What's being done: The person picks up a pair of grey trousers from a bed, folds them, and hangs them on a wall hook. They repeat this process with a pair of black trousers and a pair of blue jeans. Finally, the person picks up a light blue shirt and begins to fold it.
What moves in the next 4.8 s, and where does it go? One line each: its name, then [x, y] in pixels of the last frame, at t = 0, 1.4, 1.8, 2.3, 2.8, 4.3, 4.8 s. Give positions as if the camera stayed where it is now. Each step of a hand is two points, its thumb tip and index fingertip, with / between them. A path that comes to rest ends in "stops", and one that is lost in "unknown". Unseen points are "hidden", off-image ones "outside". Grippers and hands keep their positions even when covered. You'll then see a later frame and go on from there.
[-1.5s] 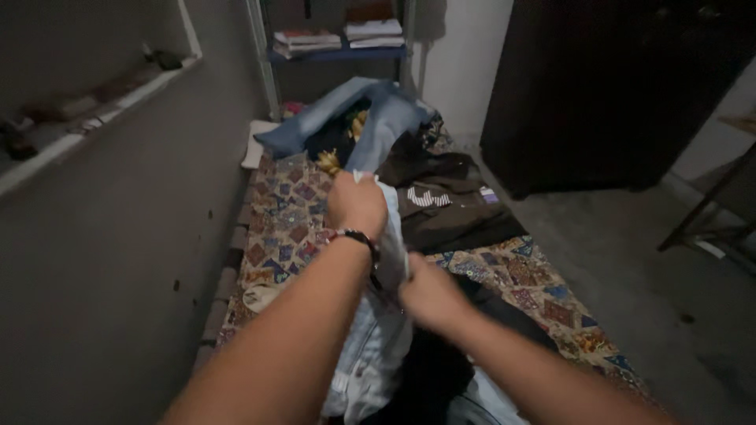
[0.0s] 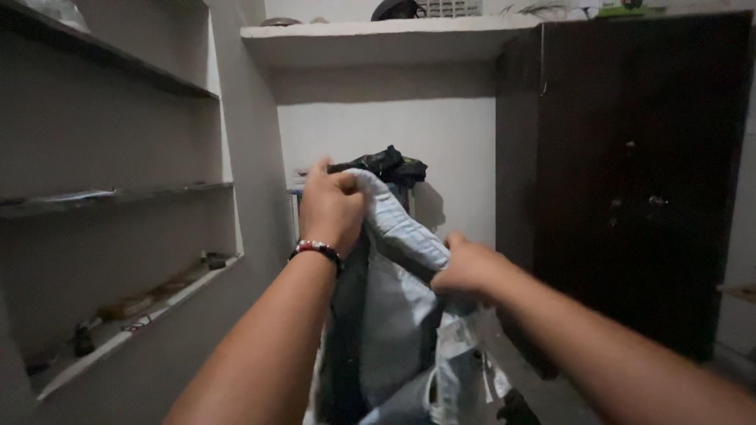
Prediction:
light blue jeans: [399, 319] [424, 406] outside outside outside outside outside
left hand: [362, 187]/[361, 180] [355, 341]/[359, 316] outside/[394, 412] outside/[412, 411] outside outside outside
right hand: [441, 287]/[452, 244] [432, 332]/[432, 333] outside/[444, 393] outside outside outside outside

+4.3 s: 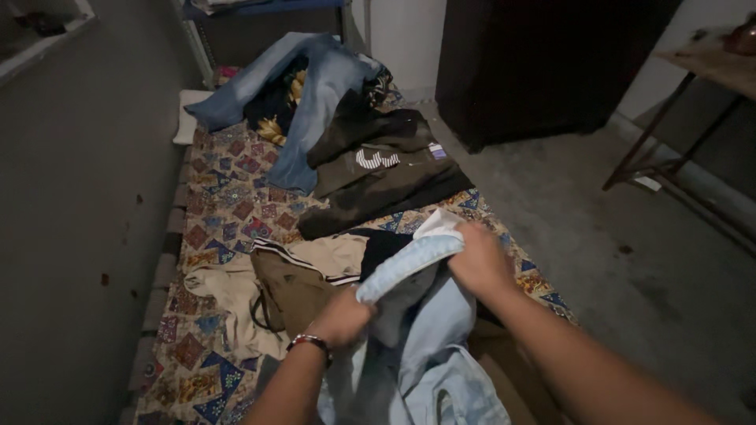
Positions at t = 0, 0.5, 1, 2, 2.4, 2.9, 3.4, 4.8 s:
light blue jeans: [416, 336] [403, 345] [398, 314] [388, 331] [382, 337] [362, 340] [358, 331] [366, 306]
left hand: [377, 308]/[376, 295] [382, 325]/[390, 301] [387, 308]/[391, 305] [376, 293]/[355, 261] [360, 248]/[362, 240] [350, 277]/[346, 265] [361, 255]/[345, 245] [361, 225]/[353, 216]
right hand: [455, 248]/[450, 236] [406, 294]/[400, 293] [418, 260]/[420, 251] [385, 238]/[386, 240] [416, 267]/[424, 264] [385, 252]/[377, 259] [362, 247]/[356, 257] [393, 162]/[382, 186]

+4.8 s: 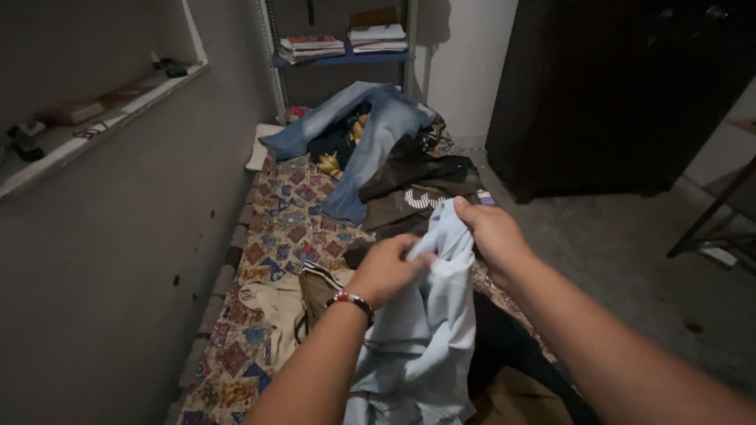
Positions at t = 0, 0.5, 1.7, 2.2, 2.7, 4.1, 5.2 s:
light blue jeans: [419, 328] [408, 324] [402, 305] [400, 281] [422, 251] [410, 276] [425, 207]
left hand: [422, 253]/[414, 245] [393, 239]/[393, 246] [409, 242]/[409, 240] [378, 172]/[363, 183] [391, 238]/[393, 217] [397, 229]/[399, 201] [414, 91]/[409, 106]
right hand: [458, 201]/[446, 221] [433, 299]/[443, 249] [464, 264]/[456, 232] [437, 248]/[440, 250] [489, 142]/[480, 151] [448, 219]/[453, 212] [473, 138]/[476, 129]

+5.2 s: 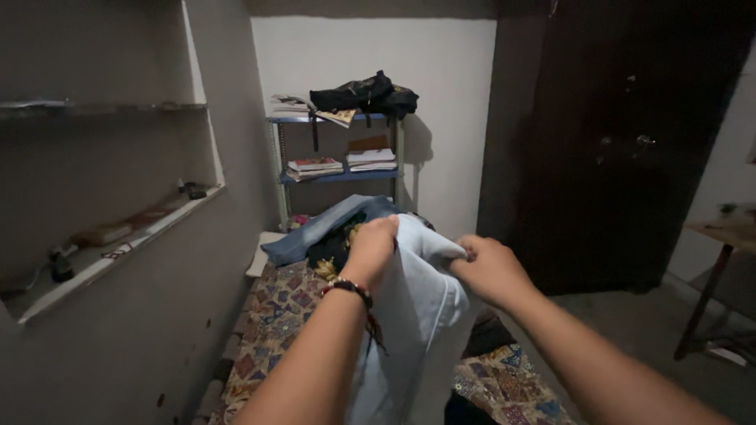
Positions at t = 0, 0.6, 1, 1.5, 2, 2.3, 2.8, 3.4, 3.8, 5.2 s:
light blue jeans: [411, 325] [415, 315] [399, 396] outside outside outside outside [414, 424] [426, 409] [431, 340]
left hand: [397, 220]/[394, 231] [403, 224]/[405, 232] [359, 340]/[372, 344] [382, 370]/[372, 370] [381, 395]/[380, 354] [404, 382]/[407, 374] [411, 372]/[390, 346] [397, 334]/[400, 317] [393, 344]/[393, 316] [430, 289]/[433, 265]
right hand: [448, 263]/[451, 254] [436, 200]/[441, 198] [418, 354]/[431, 349] [418, 417]/[428, 416] [441, 321]/[429, 323] [426, 372]/[426, 358] [448, 353]/[430, 346] [431, 390]/[427, 380] [447, 291]/[447, 296] [485, 258]/[484, 253]

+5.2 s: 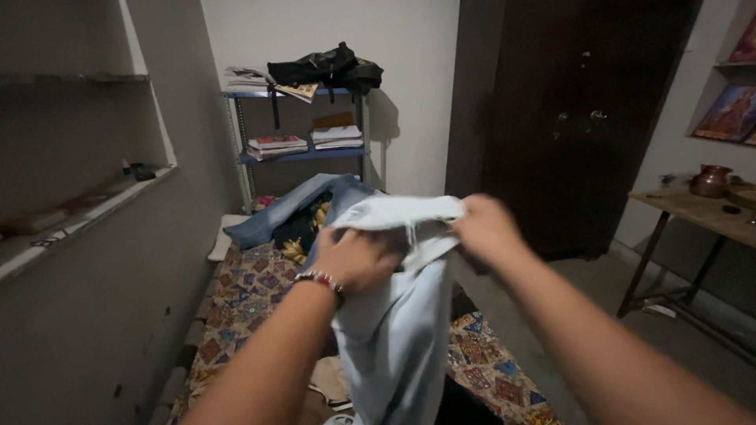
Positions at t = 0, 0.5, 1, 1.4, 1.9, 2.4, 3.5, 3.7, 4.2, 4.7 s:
light blue jeans: [396, 313] [411, 291] outside outside outside outside [373, 308] [376, 315] [422, 348] [381, 378]
left hand: [393, 260]/[397, 235] [348, 192]/[331, 174] [345, 356]/[339, 357] outside outside [321, 424]/outside [351, 227]/[358, 233] [339, 240]/[330, 218] [390, 271]/[386, 278] [392, 305]/[402, 300]
right hand: [451, 224]/[450, 220] [483, 199]/[501, 191] [375, 371]/[378, 352] outside [432, 403]/[431, 392] outside [404, 267]/[399, 245] [407, 250]/[401, 253] [435, 245]/[450, 236] [403, 319]/[416, 289]

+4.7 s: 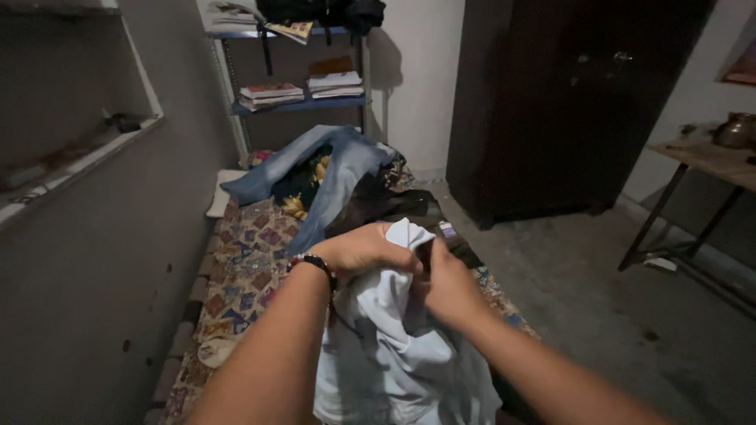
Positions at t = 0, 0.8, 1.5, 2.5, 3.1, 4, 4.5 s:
light blue jeans: [402, 342] [410, 339] [385, 347] [383, 356] [387, 351] [386, 332] [395, 325]
left hand: [415, 269]/[425, 264] [378, 269]/[377, 270] [332, 239]/[331, 227] [357, 255]/[342, 253] [373, 277]/[360, 277] [367, 250]/[358, 241] [378, 215]/[380, 215]
right hand: [420, 283]/[432, 251] [406, 241]/[404, 241] [408, 240]/[402, 250] [396, 259]/[390, 267] [404, 239]/[408, 252] [416, 224]/[404, 233] [399, 269]/[408, 257]

